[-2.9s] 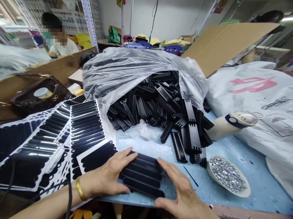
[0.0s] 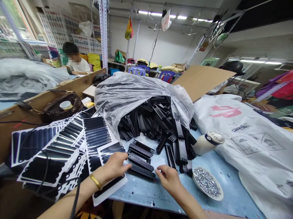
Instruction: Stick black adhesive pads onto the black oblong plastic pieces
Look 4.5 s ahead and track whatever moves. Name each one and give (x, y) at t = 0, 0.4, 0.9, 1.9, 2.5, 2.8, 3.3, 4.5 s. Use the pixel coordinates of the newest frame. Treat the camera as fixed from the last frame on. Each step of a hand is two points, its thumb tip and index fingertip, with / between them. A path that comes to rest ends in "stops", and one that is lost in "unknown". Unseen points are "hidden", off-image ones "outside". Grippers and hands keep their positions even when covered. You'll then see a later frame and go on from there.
black oblong plastic piece: (141, 172) (140, 174) (140, 174) (140, 174) (140, 174) (140, 177) stops
black oblong plastic piece: (141, 163) (140, 167) (138, 169) (138, 169) (138, 169) (141, 171) (141, 172) (117, 169)
black oblong plastic piece: (140, 156) (140, 160) (139, 162) (139, 164) (139, 164) (141, 166) (142, 167) (125, 163)
black oblong plastic piece: (141, 151) (141, 151) (141, 151) (141, 151) (141, 151) (141, 158) (143, 161) (131, 158)
black oblong plastic piece: (144, 147) (144, 147) (144, 147) (141, 148) (141, 155) (142, 156) (143, 158) (135, 154)
left hand: (129, 166)/(127, 164) (132, 161)/(134, 161) (130, 149)/(131, 150) (131, 146)/(135, 144) (131, 147)/(131, 153) (134, 154)/(137, 149) (132, 152)/(134, 148) (90, 200)/(87, 214)
right hand: (155, 169)/(154, 172) (151, 167)/(145, 162) (150, 163)/(148, 165) (149, 153)/(147, 151) (149, 150)/(152, 158) (150, 154)/(149, 162) (159, 174)/(156, 171) unknown

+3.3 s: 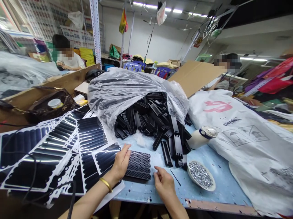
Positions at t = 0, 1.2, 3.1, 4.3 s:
black oblong plastic piece: (137, 175) (110, 177) stops
black oblong plastic piece: (138, 170) (112, 173) stops
black oblong plastic piece: (139, 165) (122, 164) stops
black oblong plastic piece: (139, 160) (128, 158) stops
black oblong plastic piece: (140, 155) (132, 153) stops
long white sheet of black pads: (93, 148) (93, 148) (84, 134) (78, 131)
left hand: (129, 150)/(131, 145) (84, 203)/(83, 216) (95, 134)/(93, 124) (94, 157)/(102, 165)

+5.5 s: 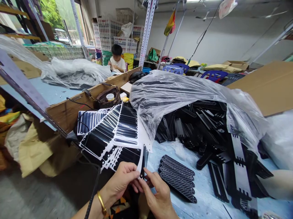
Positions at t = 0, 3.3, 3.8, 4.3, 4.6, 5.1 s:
small white sheet of black pads: (143, 162) (134, 137) stops
black adhesive pad: (144, 165) (204, 201) (181, 194) (176, 189) stops
left hand: (144, 173)/(141, 179) (159, 179)/(158, 175) (159, 182)/(161, 181) (159, 183)/(164, 180) stops
right hand: (143, 179)/(142, 169) outside/(214, 210) (200, 207)/(193, 202) (194, 201)/(187, 196) (193, 201)/(186, 196) (190, 200)/(184, 196)

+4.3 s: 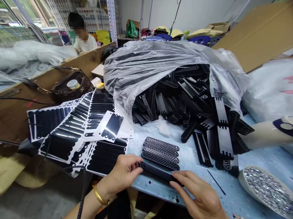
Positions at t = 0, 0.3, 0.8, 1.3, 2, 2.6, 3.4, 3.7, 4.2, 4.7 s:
left hand: (140, 168)/(146, 164) (141, 169)/(145, 164) (141, 169)/(145, 164) (140, 162)/(145, 165) (141, 157)/(139, 168) (142, 160)/(143, 168) (142, 161)/(142, 170) stops
right hand: (176, 179)/(169, 175) (175, 179)/(168, 175) (173, 179)/(167, 176) (173, 178)/(167, 177) (172, 179)/(166, 178) (173, 180)/(167, 177) (173, 185)/(166, 180) (173, 186)/(166, 181) (173, 188)/(166, 181) (172, 189)/(167, 180)

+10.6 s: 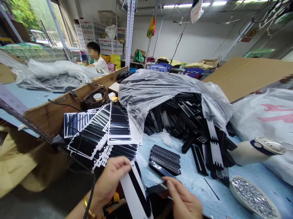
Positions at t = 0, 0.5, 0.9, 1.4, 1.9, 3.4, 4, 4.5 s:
small white sheet of black pads: (136, 192) (123, 139) stops
black adhesive pad: (157, 189) (165, 189) (173, 190) (176, 190) (168, 187) (169, 165) (163, 166) (162, 165)
left hand: (131, 163)/(131, 168) (137, 150)/(135, 152) (165, 177)/(159, 179) (166, 171)/(156, 179) (162, 170)/(154, 180) (153, 162)/(154, 159) (151, 163)/(155, 162) (151, 162)/(154, 160)

